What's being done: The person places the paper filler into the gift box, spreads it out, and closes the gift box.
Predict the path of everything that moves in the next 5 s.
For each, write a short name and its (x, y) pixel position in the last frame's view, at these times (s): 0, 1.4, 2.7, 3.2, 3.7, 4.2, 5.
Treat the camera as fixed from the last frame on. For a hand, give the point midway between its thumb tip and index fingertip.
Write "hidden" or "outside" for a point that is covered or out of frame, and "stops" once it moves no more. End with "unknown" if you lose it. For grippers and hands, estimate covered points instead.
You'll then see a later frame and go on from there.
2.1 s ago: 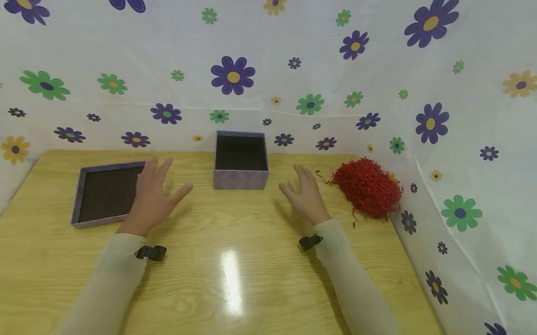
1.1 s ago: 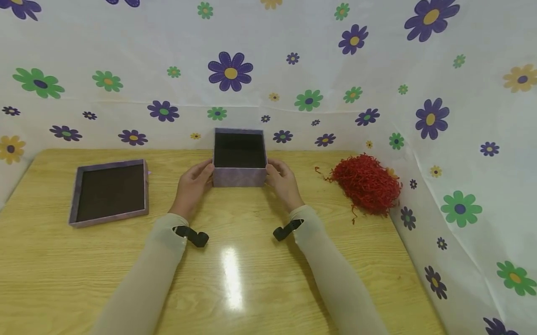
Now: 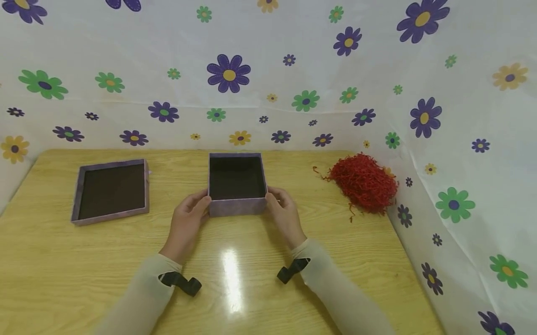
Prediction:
purple square gift box: (237, 185) (236, 194) (230, 194) stops
red shredded paper filler: (364, 182) (364, 182) (345, 178) (325, 181) (305, 185) (294, 189) (300, 192)
right hand: (268, 190) (272, 202) (345, 178) (326, 182) (308, 188) (300, 190) (312, 183)

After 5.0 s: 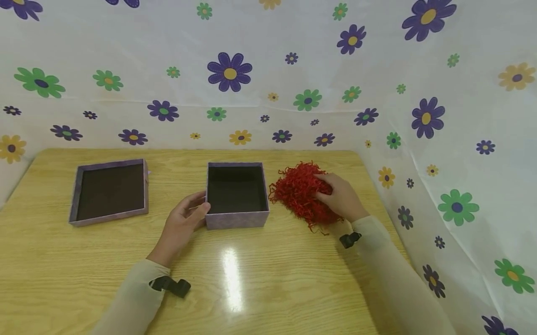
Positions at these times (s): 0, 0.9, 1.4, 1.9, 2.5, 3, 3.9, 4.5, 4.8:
red shredded paper filler: (302, 193) (311, 181) (314, 171) (308, 157) (263, 155) (229, 184) (221, 192) stops
right hand: (314, 183) (324, 166) (327, 158) (317, 149) (277, 155) (242, 182) (227, 194) (219, 201) (220, 200)

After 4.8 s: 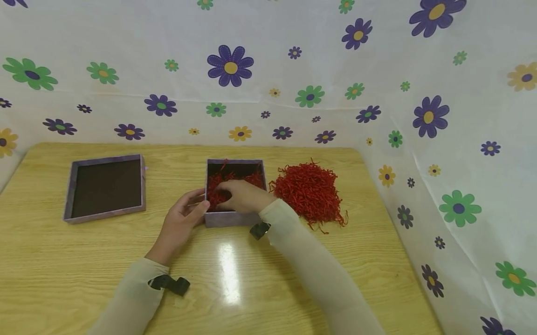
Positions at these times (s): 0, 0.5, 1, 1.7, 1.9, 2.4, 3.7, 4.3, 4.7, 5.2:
red shredded paper filler: (221, 186) (221, 188) (221, 188) (220, 189) (227, 191) (299, 193) (295, 190) (310, 178) (321, 171) (329, 161)
right hand: (219, 197) (225, 189) (224, 192) (226, 190) (238, 186) (297, 178) (306, 189) (322, 177) (334, 170) (342, 161)

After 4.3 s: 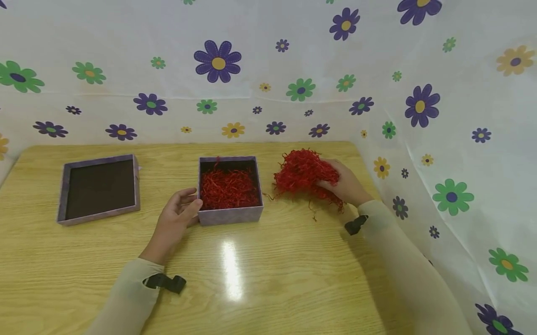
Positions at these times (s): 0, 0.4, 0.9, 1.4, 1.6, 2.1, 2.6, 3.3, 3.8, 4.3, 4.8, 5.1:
red shredded paper filler: (304, 173) (314, 165) (322, 155) (317, 152) (313, 151) (303, 145) (292, 139) (272, 144) (248, 163) (236, 175) (229, 180) (222, 183)
right hand: (316, 171) (327, 164) (335, 155) (331, 151) (328, 151) (318, 146) (310, 140) (288, 144) (266, 157) (254, 165) (245, 173) (234, 177)

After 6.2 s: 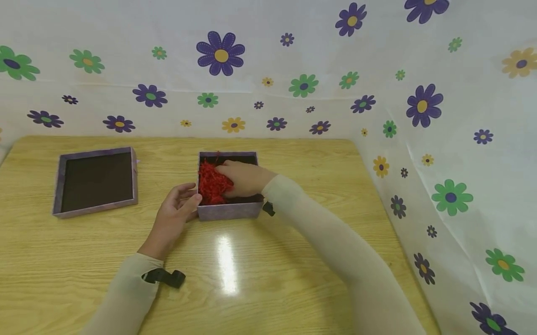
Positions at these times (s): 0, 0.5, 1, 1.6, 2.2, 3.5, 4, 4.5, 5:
right hand: (221, 184) (233, 168) (225, 181) (206, 188) (209, 191) (216, 184) (216, 180) (229, 179) (220, 188)

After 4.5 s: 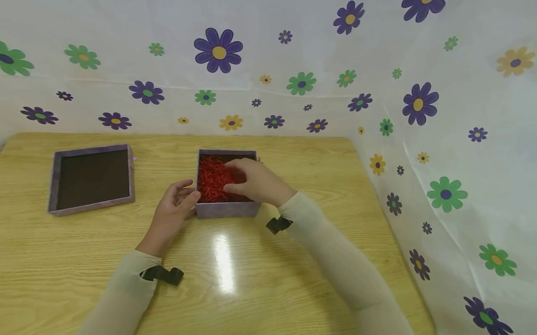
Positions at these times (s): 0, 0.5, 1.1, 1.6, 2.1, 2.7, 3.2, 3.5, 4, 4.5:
right hand: (227, 177) (218, 186) (219, 185) (243, 171) (263, 167) (257, 172) stops

